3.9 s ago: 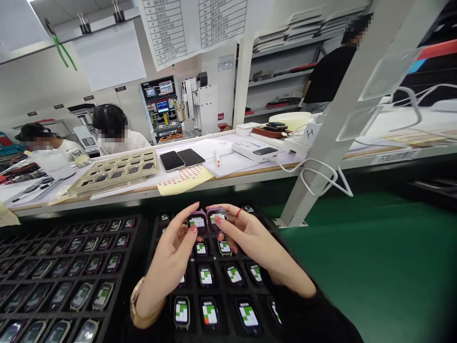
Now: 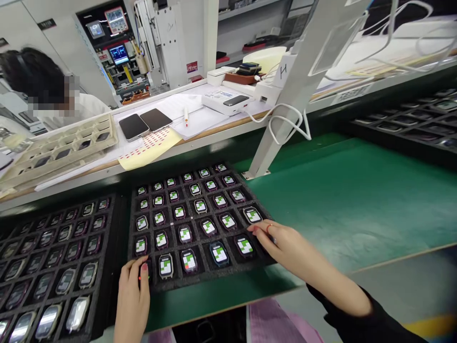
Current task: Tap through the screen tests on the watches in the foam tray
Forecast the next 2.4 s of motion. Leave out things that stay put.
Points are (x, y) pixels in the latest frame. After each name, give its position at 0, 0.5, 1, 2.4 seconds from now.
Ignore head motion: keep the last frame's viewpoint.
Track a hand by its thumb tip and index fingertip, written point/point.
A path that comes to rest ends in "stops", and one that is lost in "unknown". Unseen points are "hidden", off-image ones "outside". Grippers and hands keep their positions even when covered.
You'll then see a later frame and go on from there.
dark-cased smartwatch: (166, 266) (168, 268) (169, 268) (164, 194)
dark-cased smartwatch: (244, 245) (239, 251) (239, 248) (188, 183)
left hand: (143, 266)/(146, 259) (166, 262)/(165, 258) (171, 283)/(172, 255) (156, 192)/(161, 184)
right hand: (257, 228)/(253, 237) (240, 235)/(240, 243) (238, 232)/(235, 241) (176, 183)/(176, 179)

